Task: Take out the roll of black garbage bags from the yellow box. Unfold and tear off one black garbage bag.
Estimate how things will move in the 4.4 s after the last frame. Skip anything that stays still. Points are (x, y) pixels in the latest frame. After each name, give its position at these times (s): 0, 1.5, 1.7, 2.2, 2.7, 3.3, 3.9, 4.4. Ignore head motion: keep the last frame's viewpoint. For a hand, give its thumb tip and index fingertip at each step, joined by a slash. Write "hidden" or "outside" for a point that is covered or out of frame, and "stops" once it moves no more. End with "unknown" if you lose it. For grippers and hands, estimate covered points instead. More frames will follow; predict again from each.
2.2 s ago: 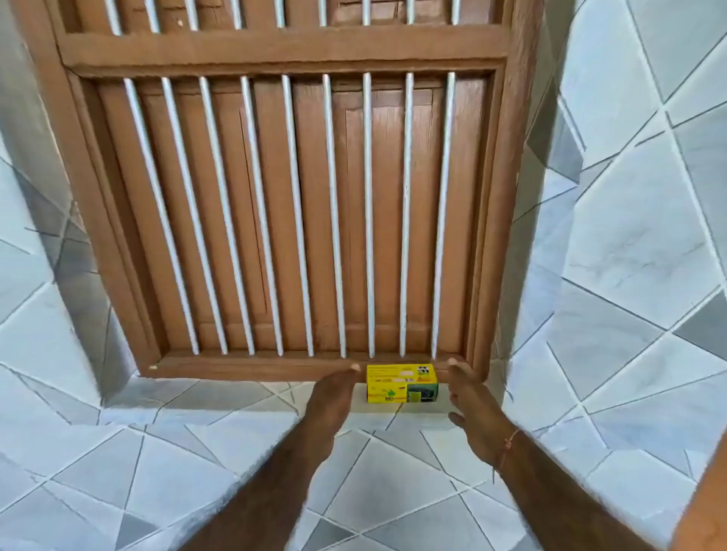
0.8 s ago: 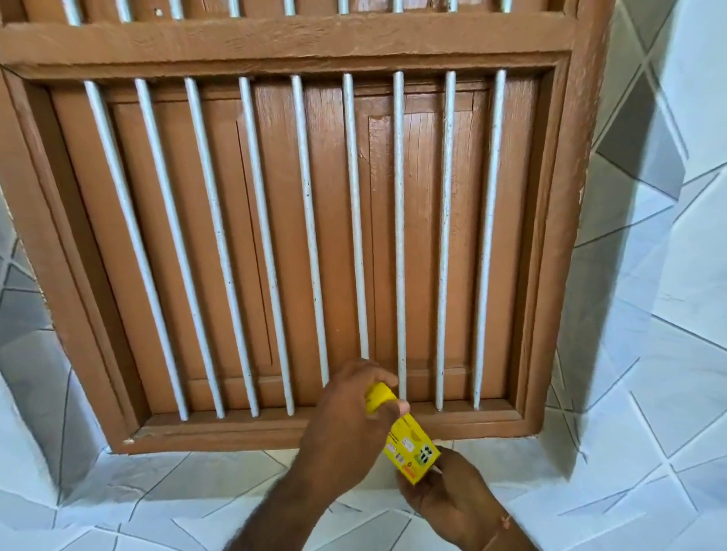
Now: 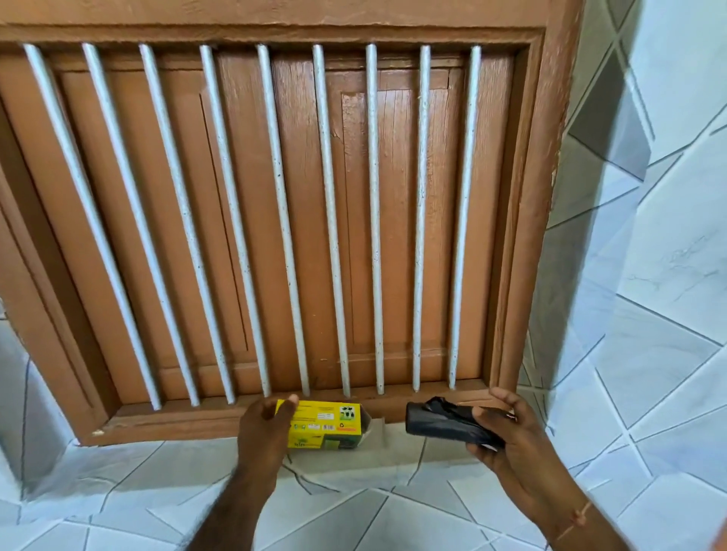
yellow garbage bag box: (321, 425) (325, 460) stops
roll of black garbage bags: (454, 424) (431, 478) (433, 483) (428, 477) (430, 434) (433, 456) (429, 413) (474, 426)
single black garbage bag: hidden (391, 421) (371, 416) (319, 444) (362, 467) (344, 422) (339, 421) (365, 430)
left hand: (293, 395)/(292, 407) (362, 388)/(381, 392) (320, 370)/(339, 368) (218, 382)/(228, 372) (413, 420)/(405, 398) (326, 374)/(325, 382) (383, 403)/(370, 338) (393, 375)/(383, 378)
right hand: (471, 410)/(480, 388) (410, 434)/(403, 422) (409, 441)/(398, 427) (400, 459)/(387, 431) (395, 423)/(394, 388) (412, 424)/(406, 405) (405, 392)/(389, 363) (438, 401)/(431, 371)

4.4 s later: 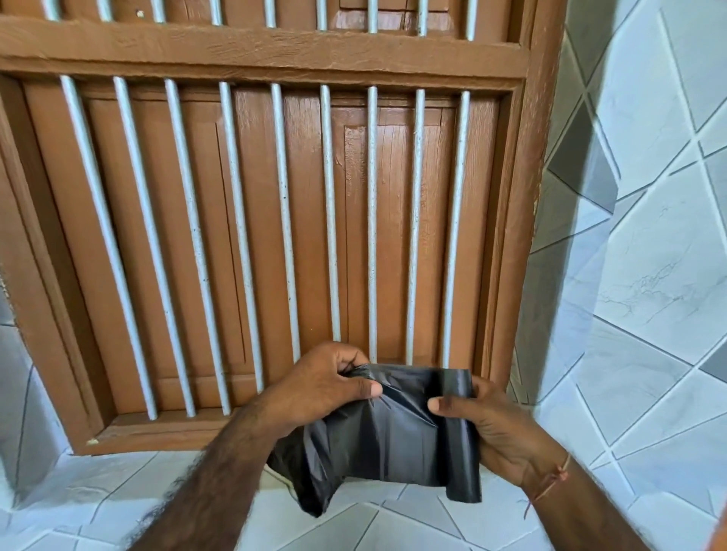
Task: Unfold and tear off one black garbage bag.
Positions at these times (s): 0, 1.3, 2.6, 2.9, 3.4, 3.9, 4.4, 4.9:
yellow garbage bag box: (319, 465) (319, 465) (319, 465) (319, 465) (319, 465) (340, 436) (327, 434) (305, 436)
roll of black garbage bags: (460, 435) outside outside (574, 544) (436, 524) (434, 414) (405, 421) (396, 455)
single black garbage bag: (358, 437) outside outside outside outside (314, 542) (305, 528) (281, 540)
left hand: (385, 385)/(376, 388) (262, 502)/(254, 515) (382, 483)/(399, 498) outside outside/(402, 543) (327, 447)/(325, 422) (331, 457)/(326, 409) (317, 457)/(309, 410)
right hand: (426, 411)/(422, 383) outside/(474, 523) (694, 397)/(723, 429) (555, 447)/(588, 496) (447, 494)/(442, 470) (433, 410)/(444, 410) (407, 427)/(418, 422) (401, 459)/(414, 449)

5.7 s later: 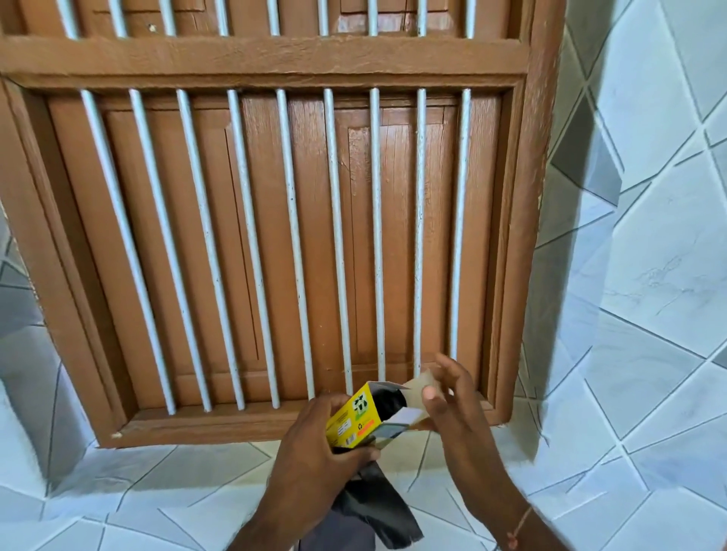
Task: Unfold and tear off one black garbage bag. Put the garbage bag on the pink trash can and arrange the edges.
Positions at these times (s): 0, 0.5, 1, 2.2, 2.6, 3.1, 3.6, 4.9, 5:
yellow garbage bag box: (363, 418) (362, 420) (366, 415) (401, 433) (411, 439) stops
single black garbage bag: (363, 511) (356, 511) (354, 507) (297, 500) (338, 440) (282, 417) (383, 542) hidden hidden
left hand: (384, 452)/(358, 404) (385, 451)/(361, 392) (384, 437)/(364, 383) (288, 395)/(295, 405) (324, 336)/(334, 346) (225, 260)/(240, 250) (345, 451)/(340, 405) unknown
right hand: (423, 386)/(425, 355) (394, 410)/(405, 395) (393, 401)/(397, 401) (434, 414)/(444, 419) (304, 541)/(316, 484) outside/(308, 540) (384, 540)/outside unknown

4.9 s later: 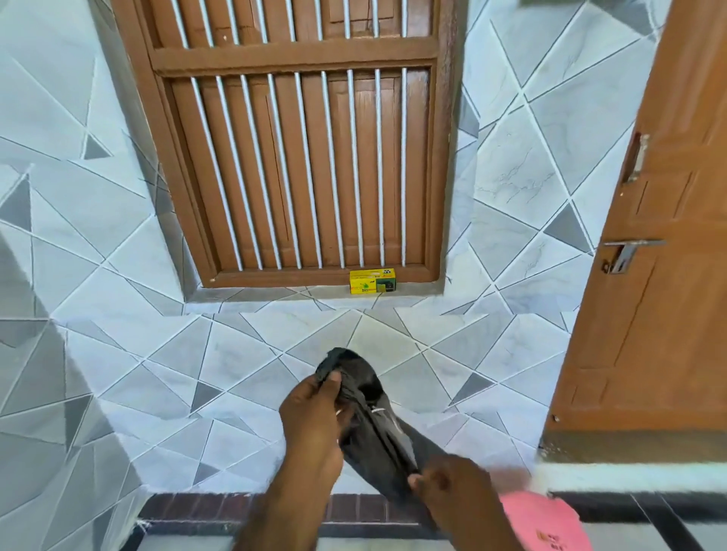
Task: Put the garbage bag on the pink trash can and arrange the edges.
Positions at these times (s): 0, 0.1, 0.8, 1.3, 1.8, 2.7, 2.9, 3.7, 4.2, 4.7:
single black garbage bag: (377, 437) (382, 490) (522, 514) (524, 454) (470, 493) (455, 432) (480, 448) (497, 425) (493, 288) (482, 450)
left hand: (338, 376)/(344, 374) (365, 398)/(366, 395) (482, 436)/(490, 413) (394, 442)/(424, 436) (421, 404)/(426, 362) (392, 413)/(381, 388) (392, 442)/(395, 425) (413, 442)/(409, 415) (394, 394)/(378, 356) (369, 399)/(361, 385)
right hand: (411, 479)/(429, 499) (405, 477)/(421, 461) (505, 450)/(503, 465) (581, 418)/(581, 426) (468, 479)/(478, 414) (524, 424)/(515, 381) (586, 441)/(564, 411) (576, 420)/(597, 409) (634, 419)/(619, 394) (594, 400)/(606, 398)

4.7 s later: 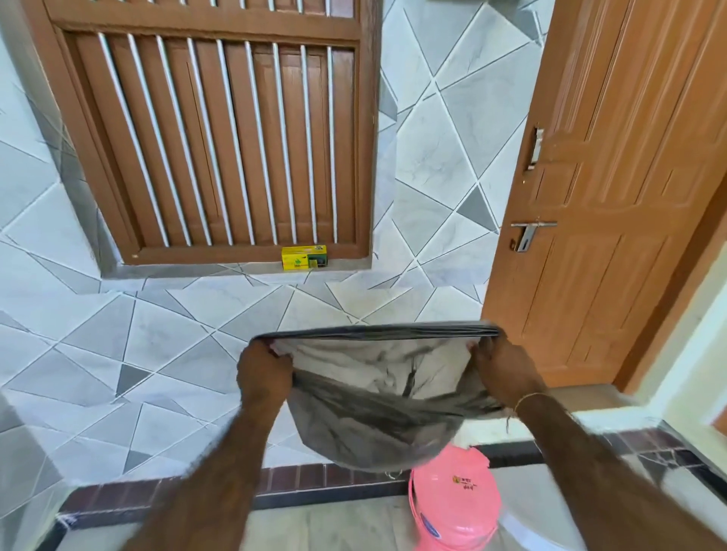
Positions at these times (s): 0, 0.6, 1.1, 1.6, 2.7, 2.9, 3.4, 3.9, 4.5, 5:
single black garbage bag: (381, 392) (422, 348) (469, 519) (446, 465) (411, 400) (412, 408) (431, 426) (462, 427) (460, 474) (458, 462)
left hand: (283, 355)/(276, 344) (318, 344)/(311, 331) (362, 487)/(357, 451) (361, 435)/(354, 417) (338, 396)/(343, 379) (341, 394)/(347, 379) (369, 407)/(372, 393) (406, 406)/(414, 399) (416, 462)/(429, 447) (435, 462)/(439, 440)
right hand: (471, 344)/(483, 344) (522, 358)/(525, 363) (546, 481)/(549, 485) (507, 440)/(510, 439) (491, 417)/(489, 411) (484, 416)/(485, 409) (500, 444)/(499, 444) (521, 468)/(525, 462) (503, 506)/(510, 504) (471, 482)/(486, 464)

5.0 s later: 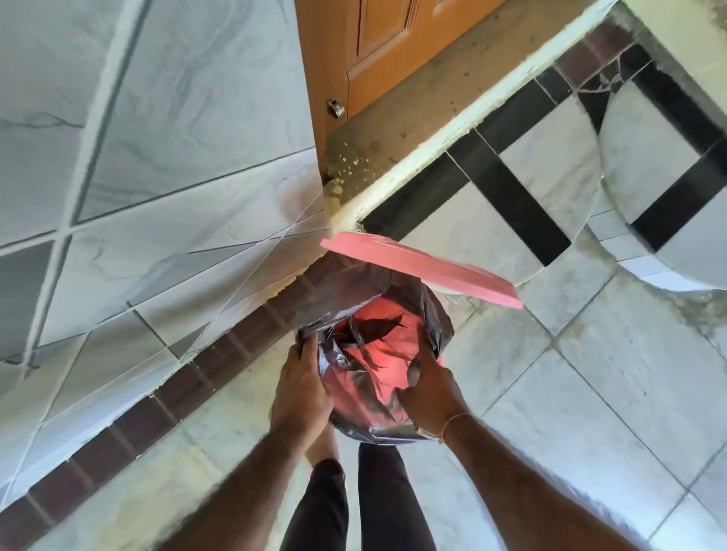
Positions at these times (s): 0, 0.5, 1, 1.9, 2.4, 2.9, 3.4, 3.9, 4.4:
single black garbage bag: (370, 354) (365, 375) (370, 368) (371, 346) (369, 346) (370, 360) (376, 347) stops
left hand: (329, 377)/(317, 325) (321, 388)/(297, 346) (309, 396)/(295, 360) (339, 283)/(327, 289) (330, 275)/(325, 295) (302, 316)/(307, 334) (298, 322)/(303, 306) (299, 358)/(302, 347) (295, 370)/(303, 357)
right hand: (408, 390)/(419, 325) (436, 397)/(434, 370) (438, 393)/(454, 375) (422, 298)/(426, 302) (435, 308)/(427, 321) (447, 357)/(439, 362) (456, 369)/(457, 354) (438, 387)/(430, 381) (451, 393)/(447, 392)

